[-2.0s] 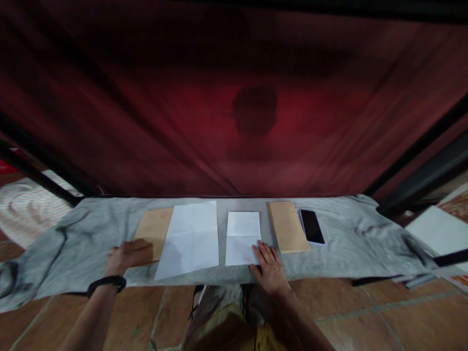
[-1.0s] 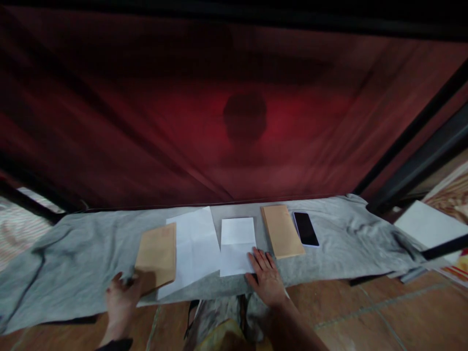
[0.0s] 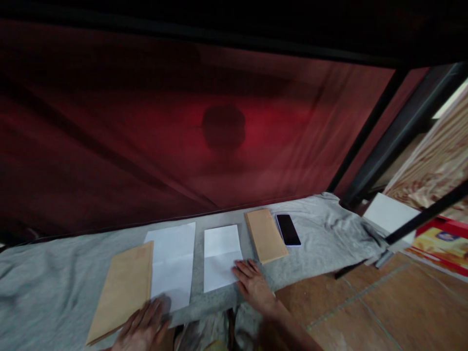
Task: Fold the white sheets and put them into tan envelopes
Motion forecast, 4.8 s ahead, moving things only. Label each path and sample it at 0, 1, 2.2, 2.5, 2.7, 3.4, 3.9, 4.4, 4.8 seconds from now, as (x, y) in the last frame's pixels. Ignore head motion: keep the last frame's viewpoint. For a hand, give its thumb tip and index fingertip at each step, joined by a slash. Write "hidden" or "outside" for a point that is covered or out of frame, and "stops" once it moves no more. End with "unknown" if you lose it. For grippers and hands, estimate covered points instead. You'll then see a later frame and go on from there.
folded white sheet: (223, 255) (223, 255) (224, 255) (224, 254) (224, 262) (227, 272) (225, 260) (228, 273) (227, 266)
left hand: (152, 330)/(166, 309) (215, 281)/(212, 265) (217, 286)/(229, 269) (215, 285)/(226, 270) (213, 297)/(226, 281) (199, 300)/(216, 284) (207, 274)/(209, 272) (205, 289)/(211, 287) (200, 290)/(213, 275)
right hand: (237, 282)/(231, 271) (238, 285)/(232, 271) (240, 287)/(232, 274) (239, 286)/(231, 272) (247, 284)/(233, 275) (255, 288)/(238, 275) (244, 265)/(243, 256) (248, 276)/(242, 274) (252, 282)/(238, 268)

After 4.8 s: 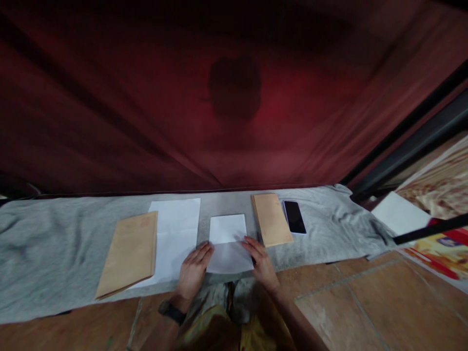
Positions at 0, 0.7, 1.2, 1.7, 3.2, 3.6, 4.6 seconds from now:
folded white sheet: (229, 243) (228, 237) (228, 234) (227, 234) (228, 234) stops
left hand: (202, 261)/(215, 249) (215, 250)/(215, 249) (214, 238)/(210, 230) (231, 263)/(232, 247) (228, 259)/(233, 243) (228, 254)/(232, 239) (227, 245)/(231, 231)
right hand: (253, 261)/(241, 247) (247, 246)/(245, 248) (248, 240)/(246, 241) (247, 240)/(246, 241) (235, 253)/(234, 240) (235, 247)/(234, 236) (235, 240)/(235, 228)

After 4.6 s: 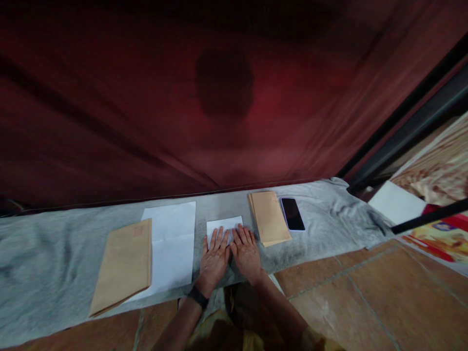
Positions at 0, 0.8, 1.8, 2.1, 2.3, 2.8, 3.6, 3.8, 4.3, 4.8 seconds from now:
folded white sheet: (225, 233) (225, 233) (225, 232) (224, 232) (225, 232) (224, 232) (226, 230) (224, 236) (225, 241) (226, 244)
left hand: (226, 248)/(229, 234) (226, 260)/(226, 242) (228, 236)/(223, 223) (219, 239)/(211, 225) (218, 239)/(211, 226) unknown
right hand: (233, 243)/(232, 231) (230, 248)/(230, 234) (232, 239)/(231, 225) (230, 239)/(231, 225) (230, 239)/(231, 225) (230, 238)/(231, 224) (236, 231)/(231, 228) (239, 237)/(236, 233) (240, 244)/(244, 244) (238, 252)/(235, 240)

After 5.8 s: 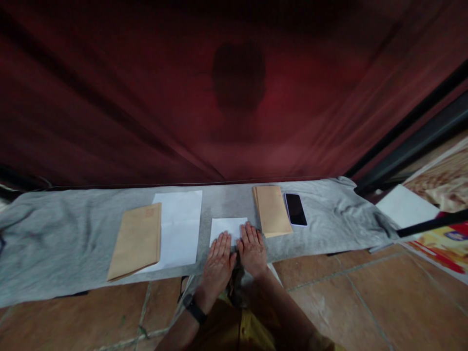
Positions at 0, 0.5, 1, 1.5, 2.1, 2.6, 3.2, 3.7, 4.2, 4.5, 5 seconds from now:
left hand: (231, 255)/(230, 236) (226, 259)/(228, 243) (228, 259)/(230, 241) (229, 259)/(230, 241) (223, 250)/(218, 235) unknown
right hand: (239, 241)/(241, 226) (230, 241)/(230, 227) (237, 234)/(240, 220) (243, 223)/(240, 217) (244, 229)/(244, 230) (239, 239)/(242, 244) (236, 242)/(239, 246) (244, 235)/(241, 238) (243, 224)/(240, 223) (246, 218)/(242, 218) (247, 242)/(242, 229)

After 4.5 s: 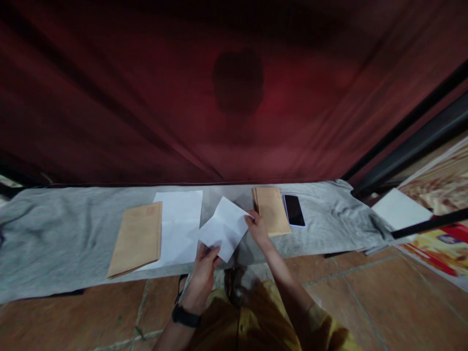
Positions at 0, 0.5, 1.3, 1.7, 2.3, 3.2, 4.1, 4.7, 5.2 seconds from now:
left hand: (220, 245)/(212, 235) (207, 237)/(201, 222) (238, 244)/(231, 227) (227, 247)/(221, 230) (223, 250)/(216, 233) (238, 258)/(238, 244) (234, 256)/(236, 240) (236, 229)/(234, 216) (225, 233)/(220, 220)
right hand: (246, 218)/(242, 217) (246, 241)/(242, 228) (236, 242)/(232, 228) (234, 241)/(233, 228) (244, 243)/(246, 228) (227, 230)/(224, 220) (235, 240)/(233, 228) stops

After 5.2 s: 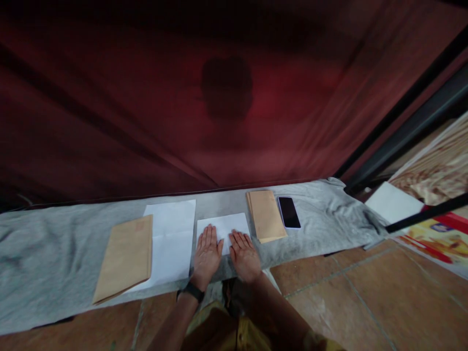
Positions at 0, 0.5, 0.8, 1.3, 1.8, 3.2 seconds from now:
folded white sheet: (223, 235) (224, 235) (223, 235) (223, 234) (223, 236) (217, 245)
left hand: (221, 242)/(214, 228) (217, 257)/(214, 241) (216, 258)/(214, 242) (217, 258)/(214, 241) (216, 258)/(213, 242) (205, 245)/(200, 249)
right hand: (231, 248)/(229, 236) (226, 242)/(224, 231) (221, 234)/(221, 223) (234, 235)/(237, 222) (239, 261)/(238, 244) (243, 266)/(230, 249)

